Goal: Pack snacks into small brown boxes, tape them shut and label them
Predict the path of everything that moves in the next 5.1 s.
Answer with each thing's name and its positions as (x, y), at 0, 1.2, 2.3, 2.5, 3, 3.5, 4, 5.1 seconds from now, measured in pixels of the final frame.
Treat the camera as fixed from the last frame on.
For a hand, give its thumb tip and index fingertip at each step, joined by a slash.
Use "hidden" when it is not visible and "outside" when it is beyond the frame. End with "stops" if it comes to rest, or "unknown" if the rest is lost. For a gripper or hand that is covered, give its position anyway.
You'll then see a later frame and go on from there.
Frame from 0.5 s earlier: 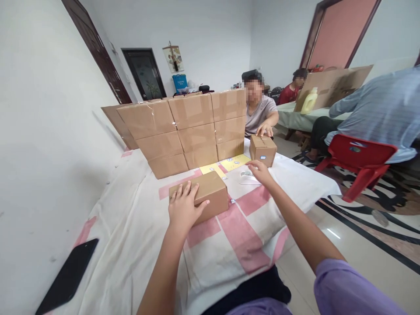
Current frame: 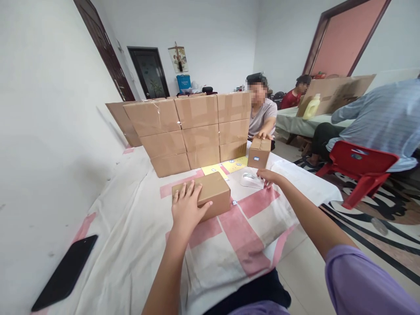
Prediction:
right hand: (253, 176)/(256, 177) (253, 172)/(258, 177) (255, 178)/(265, 179) (256, 179)/(266, 178) (254, 176)/(266, 175) (259, 177)/(269, 179) (258, 179)/(267, 180) (260, 177)/(266, 175)

